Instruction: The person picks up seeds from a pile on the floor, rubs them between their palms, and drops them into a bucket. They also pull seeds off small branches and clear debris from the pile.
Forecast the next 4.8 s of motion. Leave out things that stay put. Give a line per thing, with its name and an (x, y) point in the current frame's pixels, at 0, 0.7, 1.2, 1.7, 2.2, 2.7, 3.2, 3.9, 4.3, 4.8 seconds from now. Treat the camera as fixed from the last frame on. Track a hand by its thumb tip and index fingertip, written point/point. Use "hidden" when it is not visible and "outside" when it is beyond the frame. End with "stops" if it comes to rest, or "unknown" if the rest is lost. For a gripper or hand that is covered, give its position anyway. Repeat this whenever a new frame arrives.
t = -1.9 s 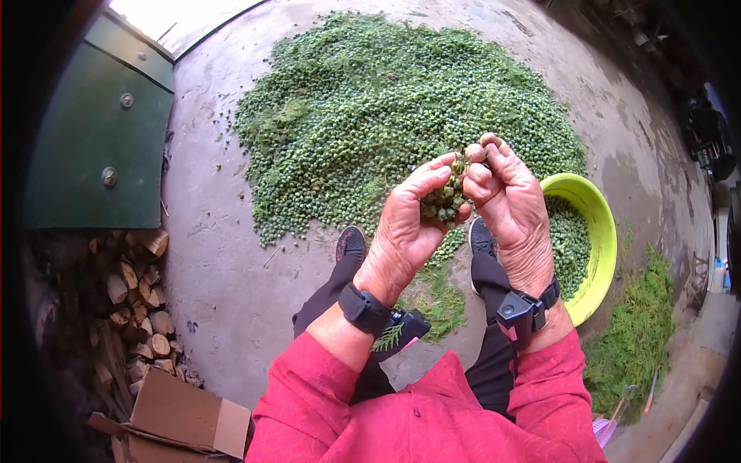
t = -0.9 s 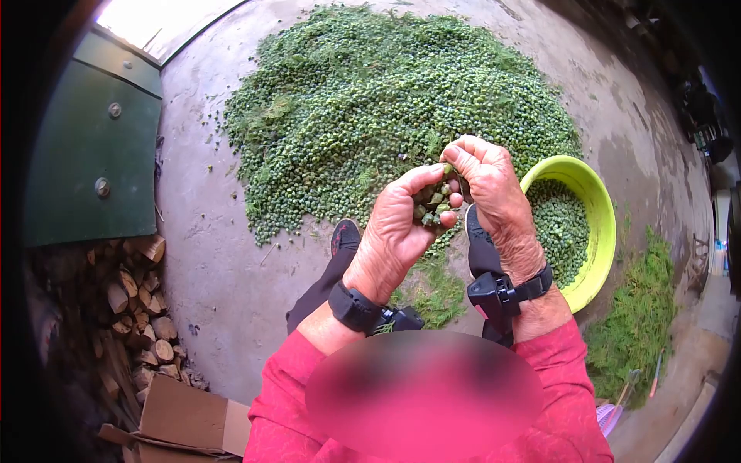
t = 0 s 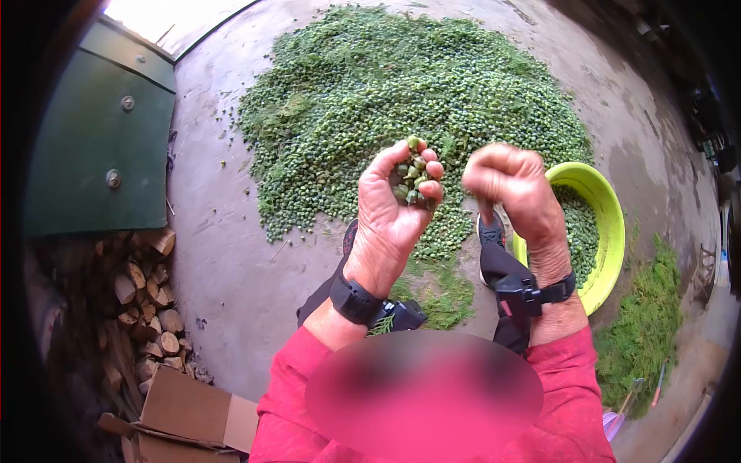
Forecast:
handful of green seeds: (411, 179) (439, 183) (458, 184) (464, 188) (462, 189) (475, 190) (610, 203) hidden hidden hidden
left hand: (403, 145)/(419, 144) (398, 135)/(444, 143) (419, 152)/(457, 131) (460, 188)/(469, 119) (445, 150)/(447, 147) (432, 143)/(435, 151) (398, 159)/(397, 152) (413, 168)/(410, 157) (373, 180)/(373, 170) (372, 212)/(364, 194)
right hand: (469, 175)/(466, 179) (482, 145)/(453, 144) (477, 149)/(449, 145) (481, 149)/(450, 148) (480, 149)/(452, 154) (494, 152)/(467, 155) (626, 191)/(616, 183) (622, 191)/(610, 189) (463, 189)/(462, 188) (425, 218)/(433, 216)

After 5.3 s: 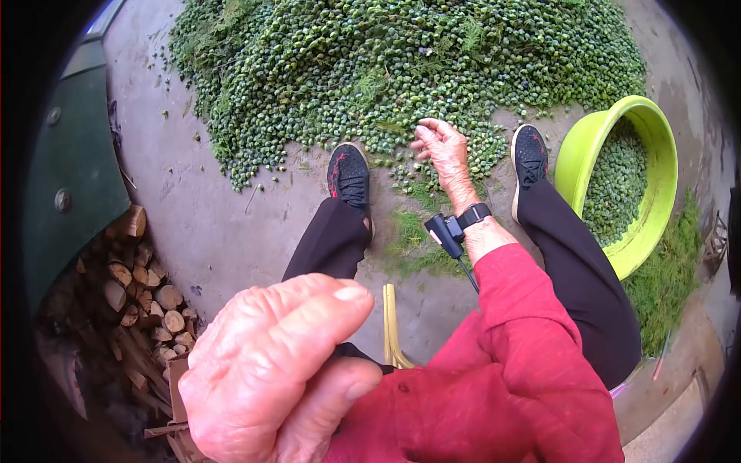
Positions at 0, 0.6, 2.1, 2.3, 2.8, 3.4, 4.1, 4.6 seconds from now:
handful of green seeds with sprigs: hidden hidden (635, 311) (649, 287) (656, 273) (603, 184) (586, 192) hidden
left hand: (381, 370)/(352, 287) (398, 321)/(362, 251) (520, 75)/(672, 54) (549, 78)/(660, 52) (564, 83)/(653, 76) (474, 31)/(629, 9) (450, 32)/outside unknown
right hand: (421, 128)/(426, 119) (395, 125)/(388, 98) unknown

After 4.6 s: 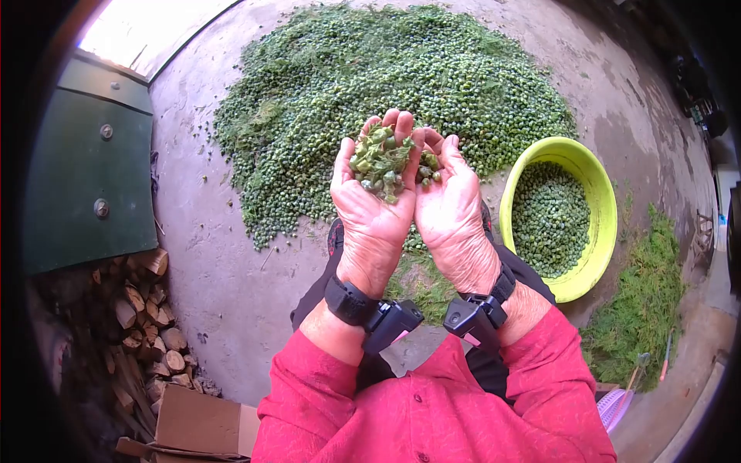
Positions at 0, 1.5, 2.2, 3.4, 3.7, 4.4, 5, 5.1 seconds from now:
handful of green seeds with sprigs: hidden (402, 164) (410, 165) (390, 167) stops
small handful of green seeds: hidden hidden hidden (426, 175) (426, 169) (436, 177) (491, 155) (496, 154)
right hand: (458, 136)/(425, 131) (587, 129)/(578, 119) (444, 146)/(444, 135) (456, 144)/(430, 140) (451, 141)/(426, 138) (460, 140)/(424, 136) (516, 131)/(489, 126) (524, 131)/(498, 123)

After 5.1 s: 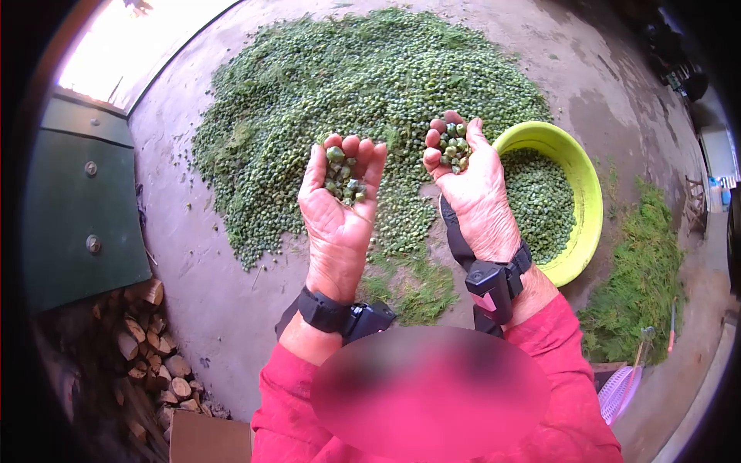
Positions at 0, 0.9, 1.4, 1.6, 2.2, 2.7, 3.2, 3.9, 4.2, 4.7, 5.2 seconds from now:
handful of green seeds with sprigs: (343, 176) (363, 174) (399, 193) (398, 196) (364, 180) (351, 173) (356, 173) (389, 193) (390, 192) (339, 165) (358, 174)
left hand: (314, 148)/(331, 143) (337, 143)/(353, 138) (387, 157)/(407, 156) (388, 159)/(402, 161) (345, 147)/(361, 146) (335, 145)/(351, 141) (338, 145)/(357, 140) (380, 160)/(396, 154) (373, 150)/(401, 154) (294, 149)/(331, 127) (304, 144)/(363, 122)
right hand: (480, 119)/(452, 116) (590, 137)/(569, 123) (402, 127)/(378, 146) (389, 134)/(373, 152) (401, 137)/(398, 128) (361, 204)/(353, 187) (369, 196)/(364, 183) (400, 150)/(387, 152) (402, 141)/(398, 140) (379, 247)/(369, 242) (377, 180)/(361, 156)

